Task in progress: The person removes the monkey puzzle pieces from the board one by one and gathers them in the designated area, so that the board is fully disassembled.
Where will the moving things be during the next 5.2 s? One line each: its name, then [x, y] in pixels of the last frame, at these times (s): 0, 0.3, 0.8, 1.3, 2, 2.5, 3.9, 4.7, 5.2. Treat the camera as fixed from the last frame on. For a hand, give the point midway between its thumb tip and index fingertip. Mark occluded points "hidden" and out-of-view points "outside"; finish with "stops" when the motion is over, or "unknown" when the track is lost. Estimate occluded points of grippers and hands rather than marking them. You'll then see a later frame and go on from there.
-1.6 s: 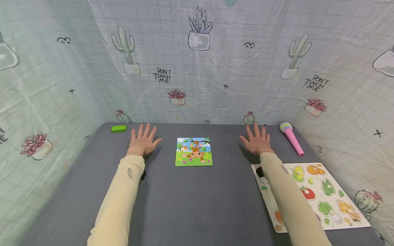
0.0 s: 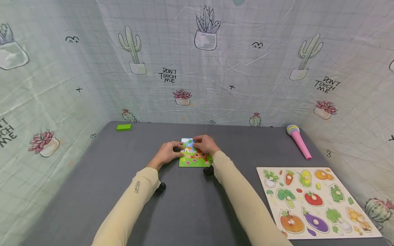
sky and tree corner puzzle piece: [187, 142] [187, 142] [187, 142] [187, 142] [212, 134] [223, 136] stops
right hand: [191, 142] [191, 143] [191, 142] [189, 141] [212, 135] [225, 136] [220, 139] [196, 141] [192, 145]

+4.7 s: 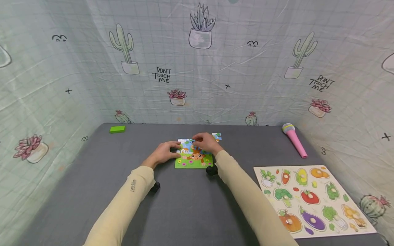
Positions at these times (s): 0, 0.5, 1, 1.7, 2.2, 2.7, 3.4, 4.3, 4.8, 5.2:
branch and monkey tail edge puzzle piece: [192, 142] [192, 142] [191, 142] [193, 143] [194, 143] [196, 142] [229, 136] stops
right hand: [192, 142] [187, 146] [187, 146] [191, 143] [193, 145] [196, 143] [230, 134] [232, 137] stops

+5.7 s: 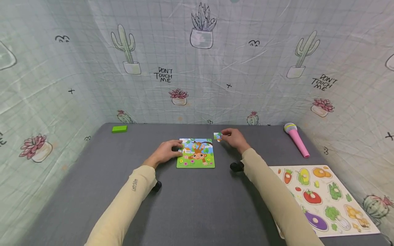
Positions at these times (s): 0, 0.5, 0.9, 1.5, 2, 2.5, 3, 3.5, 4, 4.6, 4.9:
curved branch corner puzzle piece: [207, 143] [207, 143] [207, 143] [207, 143] [207, 143] [205, 143] [206, 143] [215, 139] [242, 136] [248, 137] [246, 137]
right hand: [220, 136] [202, 142] [201, 146] [200, 148] [200, 148] [200, 147] [201, 145] [210, 140] [237, 134] [247, 136] [246, 137]

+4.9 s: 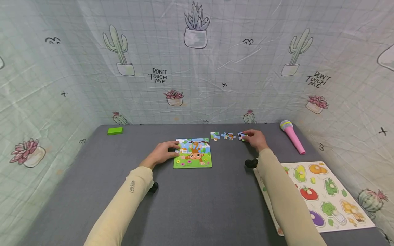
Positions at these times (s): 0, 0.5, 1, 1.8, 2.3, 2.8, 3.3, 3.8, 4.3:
right hand: [243, 136] [242, 138] [241, 138] [217, 134] [186, 146] [184, 150] [184, 151] [183, 150] [181, 151]

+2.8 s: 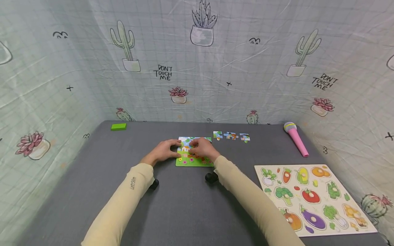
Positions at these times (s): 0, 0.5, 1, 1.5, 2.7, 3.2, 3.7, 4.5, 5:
white house puzzle piece: [185, 150] [185, 150] [185, 149] [186, 148] [207, 143] [221, 142] stops
right hand: [187, 149] [187, 150] [186, 148] [183, 149] [205, 142] [220, 142] stops

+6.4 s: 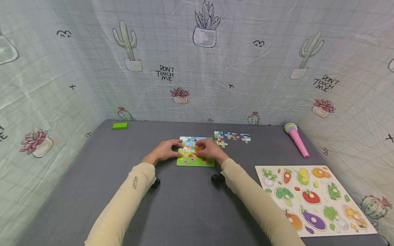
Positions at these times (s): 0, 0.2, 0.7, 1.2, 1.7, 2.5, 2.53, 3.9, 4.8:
monkey body puzzle piece: [195, 151] [195, 151] [195, 151] [195, 151] [196, 151] [196, 151] [196, 151] [200, 150] [232, 142]
right hand: [194, 149] [193, 150] [193, 150] [193, 150] [193, 152] [192, 151] [192, 151] [194, 149] [229, 140]

